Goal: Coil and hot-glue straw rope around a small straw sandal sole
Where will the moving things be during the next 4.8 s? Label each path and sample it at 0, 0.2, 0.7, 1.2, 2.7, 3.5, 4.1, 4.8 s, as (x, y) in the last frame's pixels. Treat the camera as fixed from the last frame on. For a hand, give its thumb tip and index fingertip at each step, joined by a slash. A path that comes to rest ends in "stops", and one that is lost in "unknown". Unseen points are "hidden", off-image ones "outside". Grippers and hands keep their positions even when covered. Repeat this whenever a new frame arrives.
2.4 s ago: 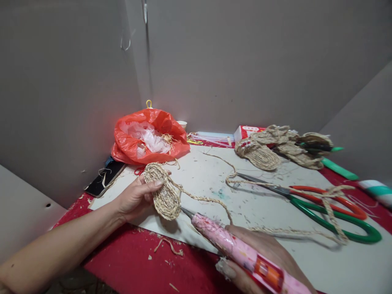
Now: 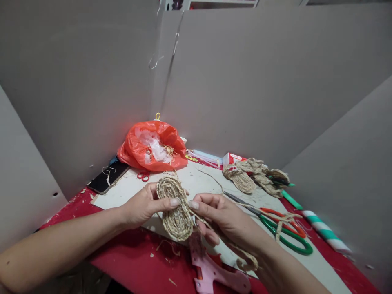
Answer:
braided straw rope: (224, 238) (225, 238) (223, 245) (220, 243) (224, 253) (222, 261) (225, 255) (225, 260)
left hand: (181, 203)/(182, 202) (182, 204)/(184, 205) (183, 206)/(187, 206) (185, 208)/(187, 209) (183, 216)/(183, 207) (185, 215)/(182, 212) (182, 214)/(186, 198) (184, 217)/(187, 208)
right hand: (188, 202)/(196, 218) (188, 203)/(194, 214) (189, 206)/(193, 219) (185, 208)/(178, 218) (185, 208)/(168, 207) (185, 212)/(169, 213) (191, 207)/(172, 204) (189, 212)/(168, 208)

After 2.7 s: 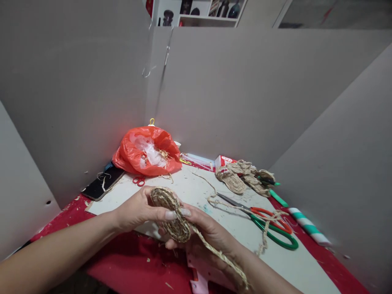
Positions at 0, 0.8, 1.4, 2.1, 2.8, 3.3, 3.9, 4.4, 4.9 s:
braided straw rope: (219, 254) (217, 258) (221, 255) (220, 259) (220, 256) (219, 250) (211, 255) (192, 243) (184, 228)
left hand: (177, 217)/(177, 209) (179, 216)/(176, 214) (176, 215)/(180, 201) (178, 218)/(181, 210) (178, 214)/(175, 210) (178, 213)/(176, 209) (179, 218)/(174, 212) (179, 215)/(178, 206) (179, 219)/(175, 212)
right hand: (178, 210)/(163, 210) (179, 214)/(164, 216) (184, 208)/(167, 207) (182, 214)/(163, 211) (181, 212)/(173, 210) (184, 211)/(188, 216) (180, 217)/(184, 219) (185, 217)/(183, 221) (183, 223)/(175, 228)

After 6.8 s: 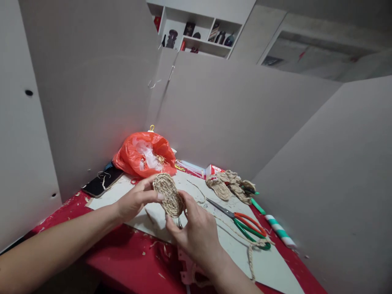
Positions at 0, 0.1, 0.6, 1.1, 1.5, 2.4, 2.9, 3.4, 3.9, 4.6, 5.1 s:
small woven straw sandal sole: (168, 195) (175, 192) (193, 182) (205, 179) (199, 177) (184, 179) (175, 176) (172, 180) (171, 182) (170, 183) (168, 184)
braided straw rope: (250, 258) (252, 258) (206, 255) (214, 240) (206, 232) (201, 199) (189, 191) (189, 194) (188, 193) (185, 195) (183, 199)
left hand: (165, 195)/(170, 180) (161, 184)/(164, 171) (112, 145)/(110, 140) (141, 166)/(141, 160) (144, 170)/(145, 165) (187, 181)/(183, 176) (176, 177)/(174, 174) (180, 180)/(178, 181) (180, 182)/(178, 183) (181, 180)/(179, 183) (177, 180)/(175, 185)
right hand: (173, 214)/(176, 192) (178, 212)/(181, 191) (193, 200)/(200, 183) (207, 196)/(215, 179) (197, 192)/(209, 173) (186, 203)/(196, 174) (193, 190)/(195, 178) (190, 196)/(187, 191) (191, 196)/(187, 191) (187, 198)/(183, 193) (183, 201)/(180, 194)

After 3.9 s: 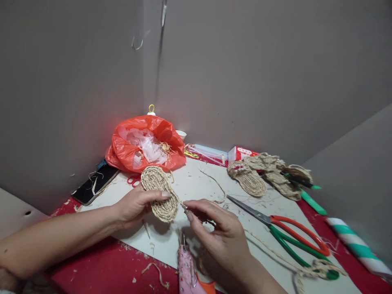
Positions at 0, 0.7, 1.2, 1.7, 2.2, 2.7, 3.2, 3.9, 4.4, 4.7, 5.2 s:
small woven straw sandal sole: (159, 194) (159, 195) (157, 195) (154, 197) (165, 185) (228, 154) (259, 156) (230, 161) (219, 160) (218, 161) (237, 176)
braided straw rope: (186, 210) (183, 211) (178, 218) (178, 223) (182, 212) (255, 244) (241, 248) (213, 212) (213, 211) (216, 213) (216, 252)
left hand: (172, 195)/(172, 193) (174, 192)/(175, 191) (169, 191)/(169, 194) (167, 190)/(167, 194) (181, 178)/(176, 185) (267, 189)/(247, 170) (299, 213)/(266, 165) (215, 177)/(221, 153) (210, 177)/(211, 153) (209, 178)/(209, 158) (238, 202)/(229, 174)
right hand: (191, 214)/(184, 208) (185, 214)/(179, 207) (179, 220)/(175, 209) (176, 222)/(175, 218) (176, 217)/(182, 203) (229, 193)/(235, 183) (237, 199)/(232, 182) (276, 171)/(269, 179) (270, 169)/(268, 175) (271, 167)/(275, 186) (236, 196)/(217, 164)

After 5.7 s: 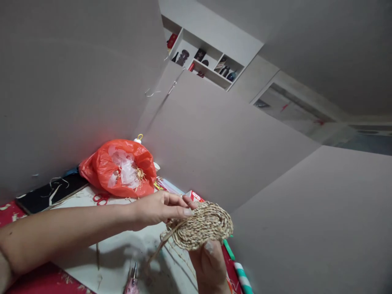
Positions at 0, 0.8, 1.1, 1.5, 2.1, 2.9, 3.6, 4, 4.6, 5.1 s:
small woven straw sandal sole: (201, 225) (197, 221) (199, 223) (201, 225) (193, 232) (194, 235) (197, 215) (197, 224) (197, 229) (195, 218)
braided straw rope: (158, 249) (164, 242) (164, 253) (164, 250) (157, 246) (165, 257) (165, 250) (166, 249) (162, 252) (165, 246)
left hand: (192, 216)/(191, 220) (191, 219)/(196, 223) (189, 221)/(198, 227) (185, 223)/(193, 227) (191, 220)/(190, 223) (194, 238)/(189, 232) (193, 214)/(194, 209) (193, 218)/(187, 212) (195, 227)/(186, 218) (194, 215)/(186, 216)
right hand: (206, 234)/(193, 203) (196, 221)/(188, 208) (190, 219)/(184, 208) (195, 218)/(190, 210) (183, 227)/(174, 228) (181, 234)/(170, 240) (202, 223)/(198, 229) (204, 232)/(202, 242) (204, 234)/(203, 246) (197, 227)/(193, 229)

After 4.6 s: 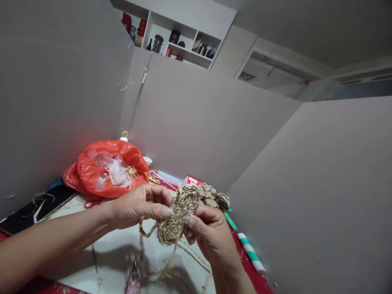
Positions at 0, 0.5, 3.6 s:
small woven straw sandal sole: (179, 215) (177, 204) (182, 214)
braided straw rope: (142, 245) (146, 238) hidden
left hand: (173, 213)/(168, 206) (173, 201)/(168, 204) (181, 237)/(177, 203)
right hand: (187, 217)/(190, 229) (181, 213)/(179, 215) unknown

